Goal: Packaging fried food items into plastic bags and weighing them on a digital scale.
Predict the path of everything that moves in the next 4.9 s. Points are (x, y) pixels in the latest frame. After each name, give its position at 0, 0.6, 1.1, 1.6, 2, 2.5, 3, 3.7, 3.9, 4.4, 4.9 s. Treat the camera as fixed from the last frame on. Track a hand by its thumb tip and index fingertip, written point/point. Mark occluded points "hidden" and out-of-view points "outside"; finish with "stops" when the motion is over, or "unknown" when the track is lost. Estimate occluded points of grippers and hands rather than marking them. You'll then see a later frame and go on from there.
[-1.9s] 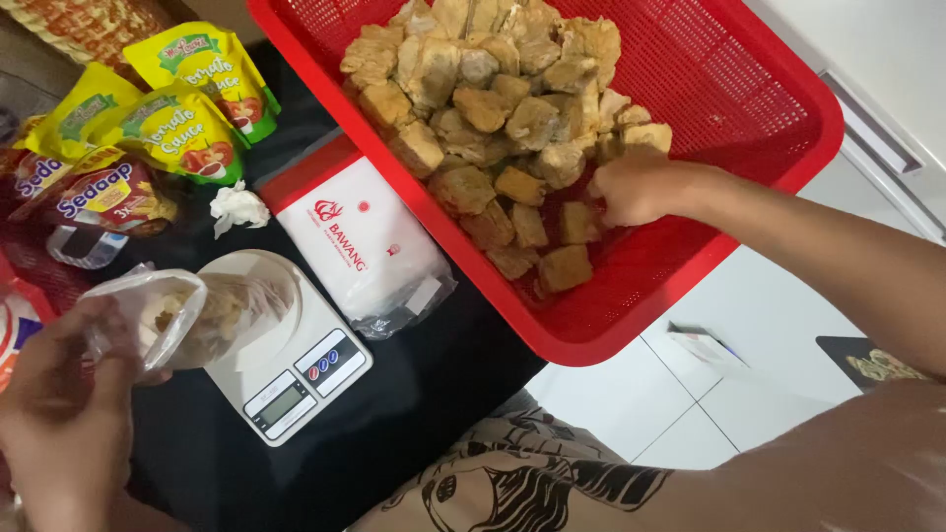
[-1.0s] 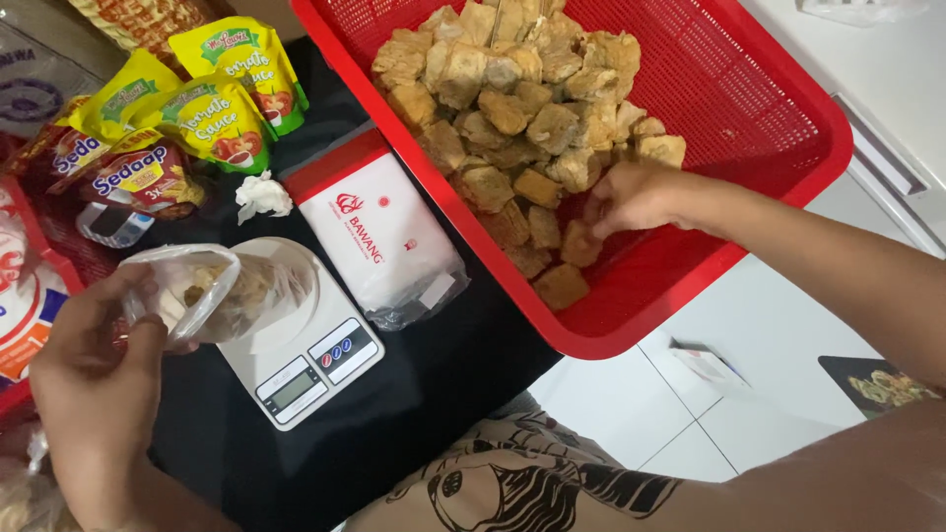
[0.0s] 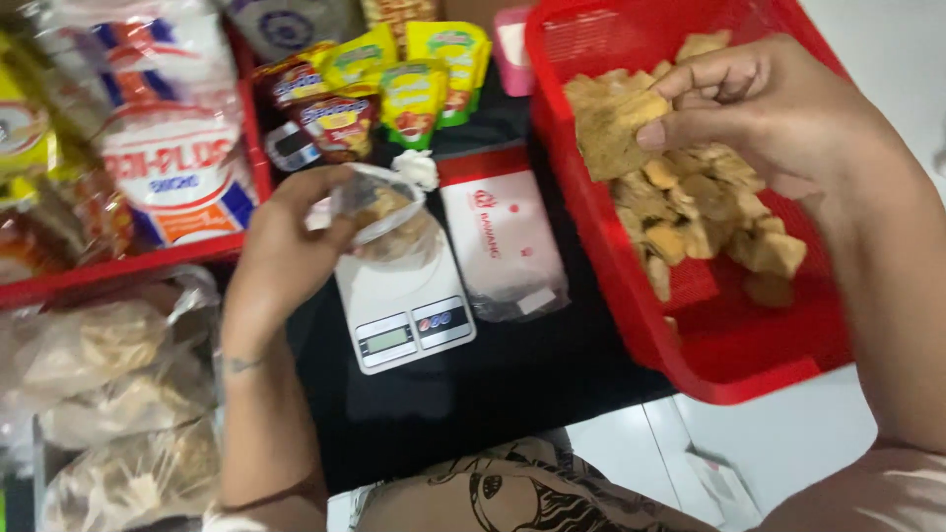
clear plastic bag of fried tofu: (384, 216) (377, 224) (369, 231) (365, 234) (366, 231) (372, 223) (367, 231) (361, 231) (365, 229) (349, 231) (347, 232)
flat brown fried tofu piece: (621, 134) (392, 174) (361, 203) (381, 220) (372, 221) (380, 215) (376, 219) (370, 222) (371, 219) hidden hidden
left hand: (344, 223)/(353, 174) (350, 221)/(363, 176) (343, 232)/(355, 177) (343, 229)/(353, 175) (341, 229)/(358, 180) (327, 221)/(351, 199) (326, 218)/(326, 192) (313, 216)/(338, 189) (309, 217)/(336, 189) (286, 215)/(312, 182) (286, 209)/(301, 183)
right hand: (642, 145)/(645, 115) (409, 180)/(403, 146) (362, 204)/(369, 202) (384, 210)/(377, 193) (379, 237)/(373, 204) (393, 195)/(406, 162) (404, 201)/(377, 166) (402, 185)/(384, 174) (496, 155)/(488, 136) (853, 136)/(894, 118) (732, 190)/(731, 165)

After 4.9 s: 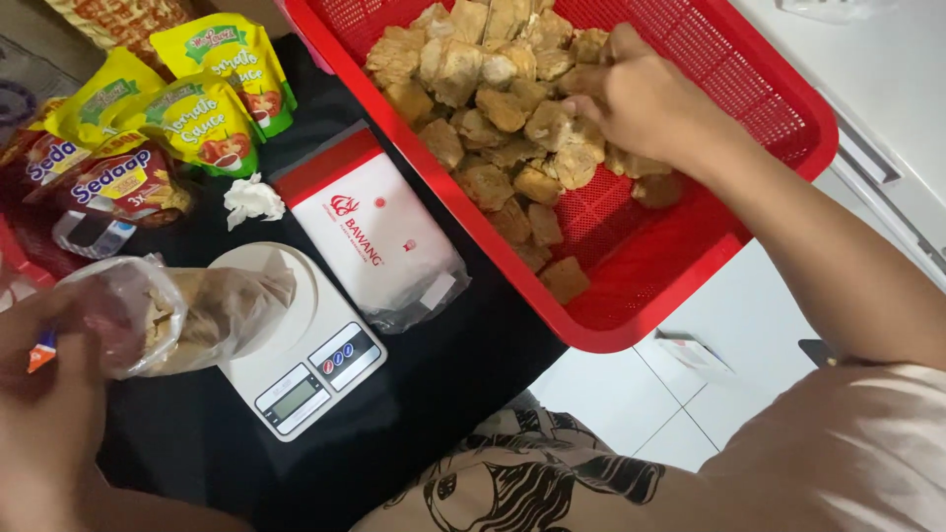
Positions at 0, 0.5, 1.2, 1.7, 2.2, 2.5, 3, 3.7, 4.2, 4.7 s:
clear plastic bag of fried tofu: (180, 315) (180, 319) (179, 318) (164, 312) (140, 338) (141, 350) (143, 347) (134, 351) (141, 342) (155, 333)
golden fried tofu chunk: (550, 126) (547, 132) (530, 84) (304, 122) (41, 276) outside (19, 364) (52, 372) (60, 361) (86, 362)
left hand: (81, 325)/(84, 288) (80, 334)/(92, 293) (64, 337)/(88, 289) (86, 341)/(90, 283) (61, 358)/(81, 289) (52, 355)/(78, 291) (66, 345)/(83, 290) (63, 354)/(82, 294) (63, 341)/(89, 298) (77, 342)/(67, 289)
right hand: (573, 110)/(566, 81) (541, 133)/(564, 114) (549, 69)/(559, 53) (366, 81)/(377, 64) (138, 207)/(127, 167) (76, 290)/(48, 255) (107, 331)/(80, 289) (138, 345)/(126, 332) (147, 329)/(135, 239) (141, 286)/(138, 231)

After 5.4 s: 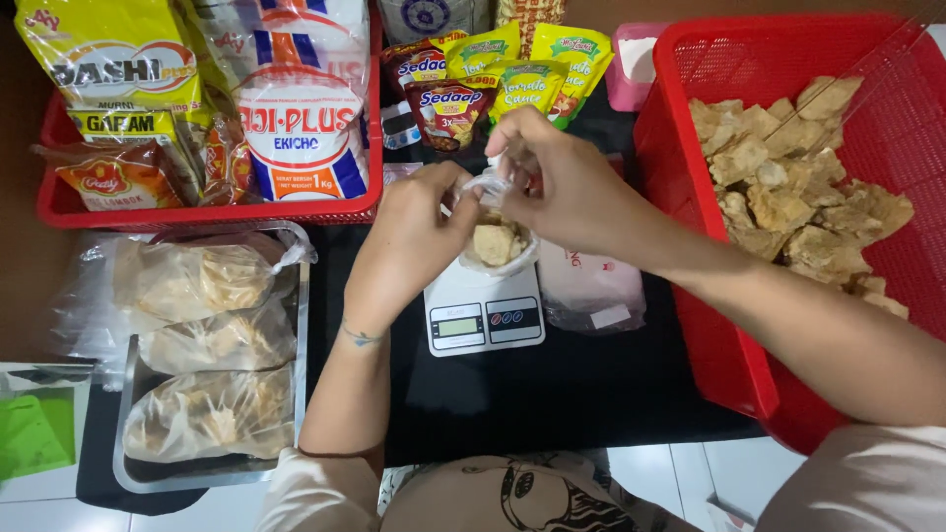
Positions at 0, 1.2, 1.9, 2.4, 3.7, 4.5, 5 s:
golden fried tofu chunk: (494, 244) (502, 248) (476, 245) (473, 245) (479, 247) (491, 248) (501, 236)
pale fried tofu piece: hidden hidden hidden hidden (771, 134) (801, 129) (705, 152)
left hand: (474, 195)/(473, 197) (482, 194)/(477, 195) (457, 182)/(447, 178) (454, 180)/(446, 159) (460, 181)/(455, 160) (480, 187)/(476, 176) (493, 174)/(478, 148)
right hand: (510, 205)/(492, 152) (677, 175)/(686, 137) (810, 224)/(833, 199) (779, 218)/(811, 197) (756, 152)/(759, 150) (837, 121)/(823, 117) (739, 141)/(733, 135)

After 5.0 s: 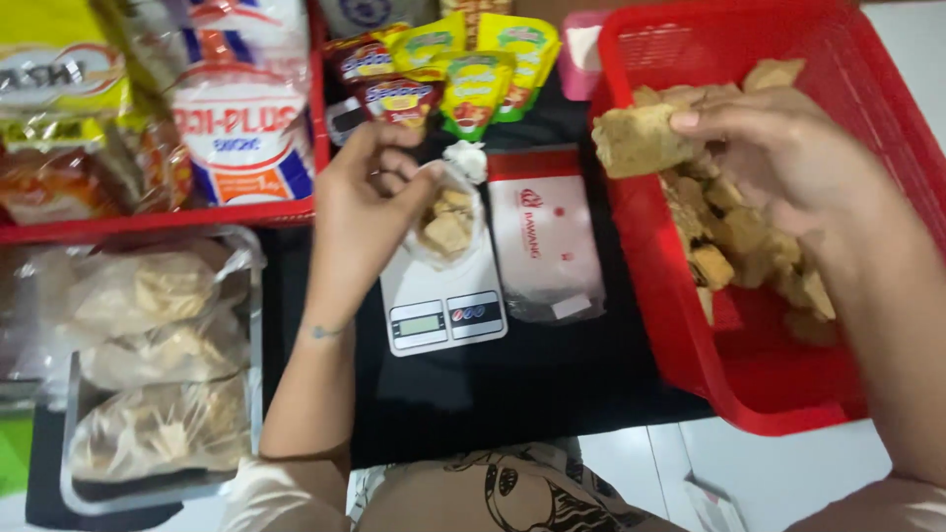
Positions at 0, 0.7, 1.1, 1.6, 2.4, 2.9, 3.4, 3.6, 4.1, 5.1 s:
clear plastic bag of fried tofu: (445, 217) (442, 226) (437, 220) (427, 203) (426, 205) (427, 195) (435, 198) (435, 206) (448, 212) (426, 207)
pale fried tofu piece: (643, 139) (473, 194) (448, 201) (433, 198) (434, 200) (440, 194) (445, 193) (444, 198) (457, 210) (441, 205)
left hand: (434, 169)/(417, 144) (435, 175)/(414, 138) (421, 166)/(398, 134) (412, 179)/(391, 134) (409, 169)/(397, 132) (395, 183)/(385, 165) (352, 174)/(359, 149) (439, 189)/(424, 134) (412, 190)/(422, 145) (388, 158)/(370, 128)
right hand: (673, 126)/(668, 121) (482, 178)/(498, 188) (454, 165)/(465, 188) (422, 195)/(453, 154) (459, 165)/(438, 143) (458, 161)/(449, 137) (465, 146)/(447, 114) (451, 166)/(420, 134) (471, 161)/(441, 127) (762, 173)/(775, 177)

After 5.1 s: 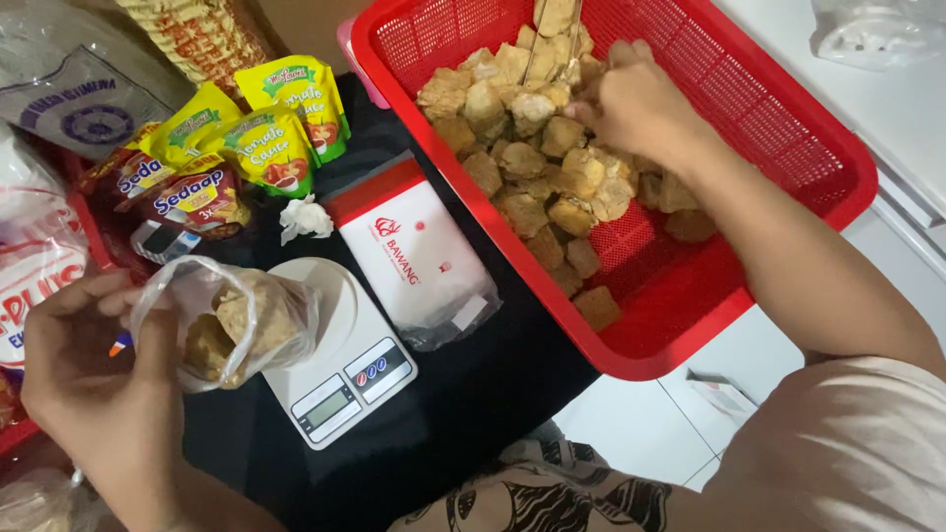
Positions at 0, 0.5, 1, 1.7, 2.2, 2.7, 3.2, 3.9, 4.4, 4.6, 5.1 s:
clear plastic bag of fried tofu: (234, 322) (233, 321) (228, 319) (232, 329) (201, 342) (195, 359) (191, 361) (195, 352) (213, 325) (190, 339) (185, 335)
pale fried tofu piece: (251, 310) (254, 311) (248, 310) (253, 320) (209, 335) hidden hidden hidden hidden hidden hidden
square golden fried tofu piece: hidden hidden (582, 108) (548, 86) (388, 144) (158, 324) (161, 338) (168, 315) (187, 284) (174, 298) (169, 298)
left hand: (155, 300)/(109, 284) (156, 299)/(119, 279) (151, 293)/(110, 275) (158, 307)/(133, 309) (137, 331)/(163, 291) (122, 340)/(148, 277) (119, 337)/(149, 282) (128, 324)/(110, 274) (165, 340)/(168, 351) (139, 333)/(146, 351) (122, 329)/(119, 349)
right hand: (565, 117)/(583, 113) (557, 145)/(594, 154) (552, 154)/(585, 136) (574, 83)/(588, 79) (429, 140)/(414, 118) (203, 341)/(155, 296) (185, 332)/(152, 310) (185, 306)/(177, 279) (201, 248)/(201, 241) (194, 261)/(184, 267) (430, 383)/(422, 326)

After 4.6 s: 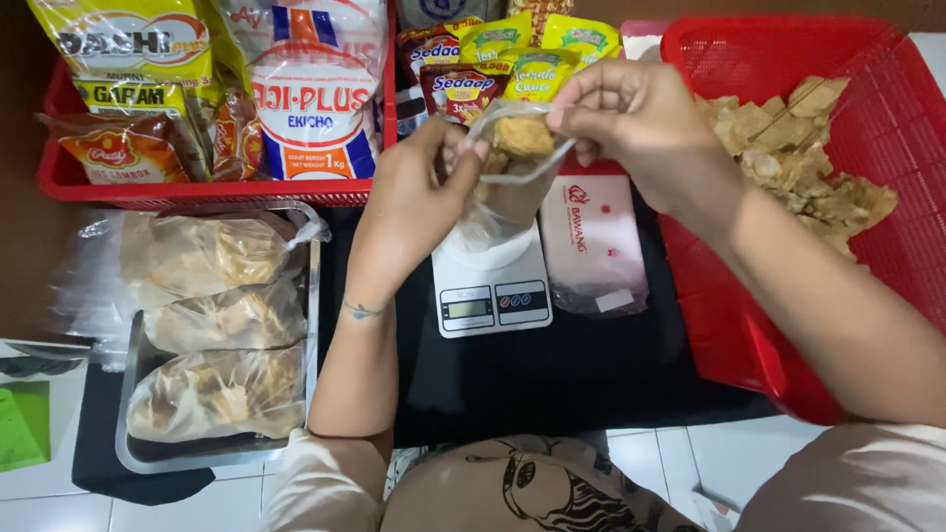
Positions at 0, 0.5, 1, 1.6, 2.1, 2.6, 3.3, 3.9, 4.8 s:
clear plastic bag of fried tofu: (506, 174) (520, 167) (521, 170) (530, 176) (533, 177) (528, 178) (532, 177) (515, 185) (526, 172)
square golden fried tofu piece: (522, 137) (534, 133) (536, 137) (544, 146) (548, 145) (543, 150) (545, 154) (536, 165) (542, 151)
left hand: (481, 148)/(468, 166) (489, 137)/(471, 151) (489, 139)/(478, 143) (498, 163)/(491, 158) (493, 161)/(496, 146) (504, 141)/(489, 109) (488, 126)/(462, 104) (461, 125)/(438, 108) (489, 95)/(487, 91)
right hand: (553, 119)/(552, 118) (715, 294)/(755, 243) (529, 157)/(519, 128) (506, 143)/(492, 129) (572, 97)/(561, 98) (585, 128)/(588, 113) (600, 125)/(612, 104) (560, 162)/(569, 153) (606, 104)/(607, 102)

